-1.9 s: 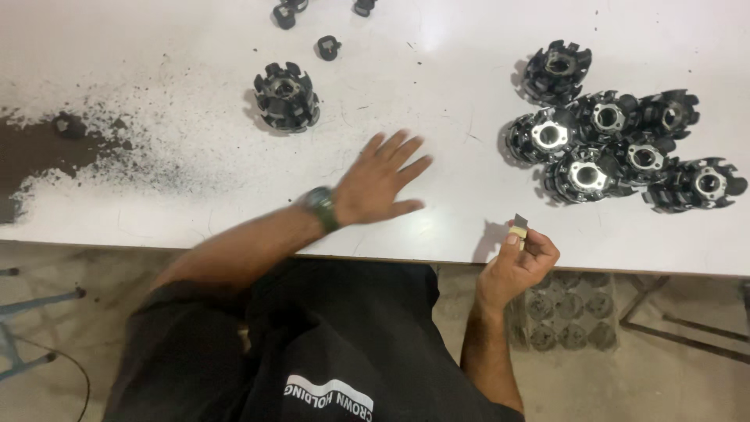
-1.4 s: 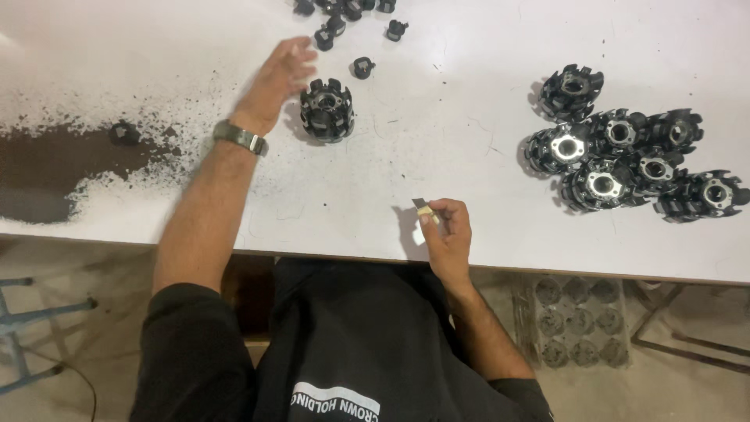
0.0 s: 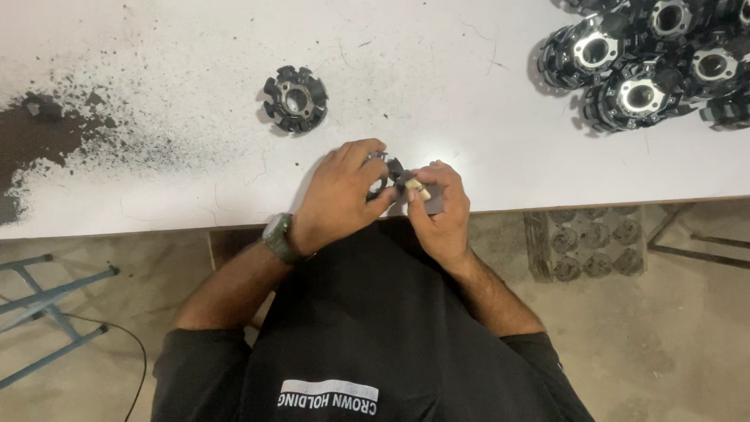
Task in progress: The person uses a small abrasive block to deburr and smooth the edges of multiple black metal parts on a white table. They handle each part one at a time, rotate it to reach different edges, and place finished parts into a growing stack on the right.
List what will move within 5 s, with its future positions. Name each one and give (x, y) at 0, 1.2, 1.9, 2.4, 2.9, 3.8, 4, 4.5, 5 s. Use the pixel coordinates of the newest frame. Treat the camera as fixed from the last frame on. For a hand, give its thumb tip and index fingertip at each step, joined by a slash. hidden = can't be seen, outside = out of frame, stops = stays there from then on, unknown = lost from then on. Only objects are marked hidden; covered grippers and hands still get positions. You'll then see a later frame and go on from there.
small blade tool with yellowish grip: (415, 188) (400, 202) (397, 200) (399, 206) (405, 199) (406, 197) (399, 199) (395, 205) (393, 197)
black toothed metal ring: (381, 178) (371, 188) (373, 187) (375, 187) (374, 188) (374, 191) (376, 191) (376, 194) (382, 192)
left hand: (388, 193)/(382, 174) (373, 189)/(371, 180) (376, 189)/(371, 186) (375, 187)/(372, 182) (377, 186)/(368, 167) (369, 179)/(372, 166) (367, 180)/(367, 170) (359, 192)/(362, 183) (355, 191)/(356, 180)
right hand: (413, 191)/(423, 175) (392, 199)/(397, 190) (392, 196)/(394, 187) (392, 198)/(392, 192) (397, 192)/(400, 185) (396, 192)/(399, 183) (391, 198)/(394, 190) (388, 199)/(389, 193) (393, 195)/(391, 188)

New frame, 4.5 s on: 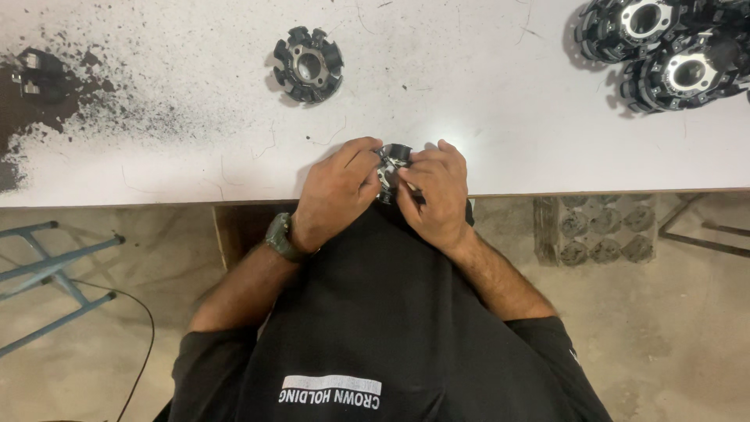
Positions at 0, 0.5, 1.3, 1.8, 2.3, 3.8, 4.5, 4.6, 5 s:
small blade tool with yellowish grip: (409, 184) (407, 176) (425, 163) (421, 165) (415, 174) (408, 172) (415, 167) stops
black toothed metal ring: (389, 172) (396, 170) (531, 49) stops
black toothed metal ring: (307, 64) (307, 64) (385, 159) stops
left hand: (372, 169)/(375, 159) (368, 168)/(369, 157) (401, 182)/(383, 143) (321, 181)/(314, 163) (386, 163)/(381, 149) (379, 157)/(372, 152) (378, 152)/(376, 137) (379, 149)/(380, 137) (379, 161)/(383, 150)
right hand: (401, 178)/(404, 171) (407, 173)/(406, 166) (417, 161)/(425, 150) (411, 161)/(417, 152) (407, 173)/(413, 162) (405, 171)/(407, 162) (407, 163)/(412, 157) stops

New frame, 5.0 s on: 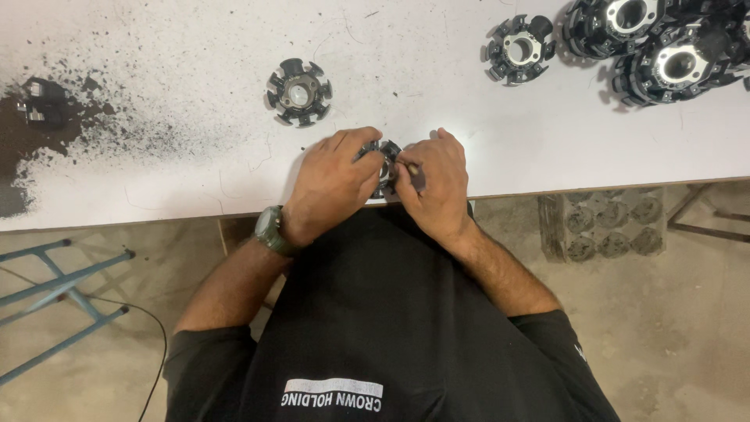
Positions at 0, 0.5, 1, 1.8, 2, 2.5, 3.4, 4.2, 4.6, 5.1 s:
small blade tool with yellowish grip: (409, 168) (403, 179) (400, 183) (501, 130) (488, 142) (391, 167) (391, 168) (411, 156) (402, 170) (401, 166)
black toothed metal ring: (376, 169) (382, 171) (382, 173) (483, 121) stops
black toothed metal ring: (298, 93) (298, 93) (298, 93) (348, 133) (358, 154) (358, 151) (363, 153) (360, 161) stops
left hand: (375, 168)/(378, 157) (371, 164)/(372, 152) (365, 172)/(366, 163) (363, 159)/(341, 72) (372, 181)/(375, 134) (364, 156)/(359, 145) (368, 155)/(361, 151) (359, 159)/(348, 146) (361, 154)/(355, 135) (361, 164)/(365, 151)
right hand: (401, 167)/(404, 159) (396, 175)/(398, 169) (393, 178)/(394, 171) (494, 124)/(505, 116) (479, 136)/(490, 129) (386, 163)/(388, 154) (389, 165)/(391, 158) (410, 157)/(416, 149) (398, 163)/(401, 155) (396, 162)/(398, 154)

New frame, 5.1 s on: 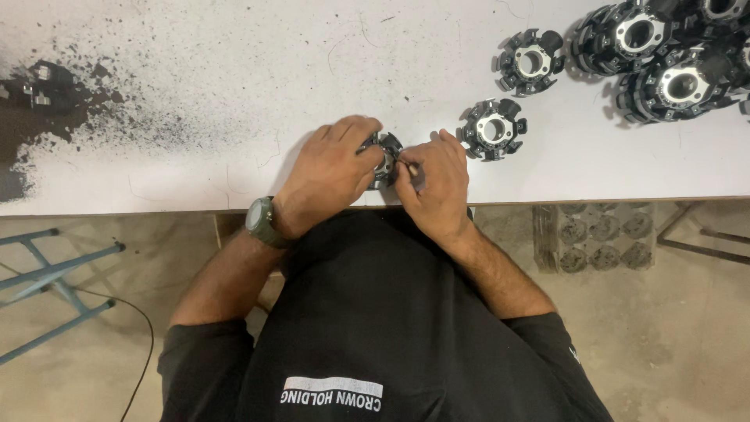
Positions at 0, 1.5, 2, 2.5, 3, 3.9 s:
small blade tool with yellowish grip: (410, 169) (528, 168) (550, 155) stops
black toothed metal ring: (373, 161) (404, 163) (539, 121) outside outside outside
stack of black metal rings: (622, 39) (622, 39) (622, 39) (622, 39) (736, 45) outside
stack of black metal rings: (669, 89) (669, 89) (669, 89) (669, 89) outside outside
stack of black metal rings: (711, 9) (711, 9) (711, 9) (711, 9) outside hidden
left hand: (369, 166)/(374, 152) (420, 188)/(420, 126) (497, 156)/(526, 96) (550, 73)/outside (639, 78)/outside (449, 87)/(459, 46)
right hand: (403, 165)/(407, 158) (522, 175)/(541, 171) (534, 160)/(549, 152) (618, 133)/outside (633, 139)/outside (546, 167)/(576, 147)

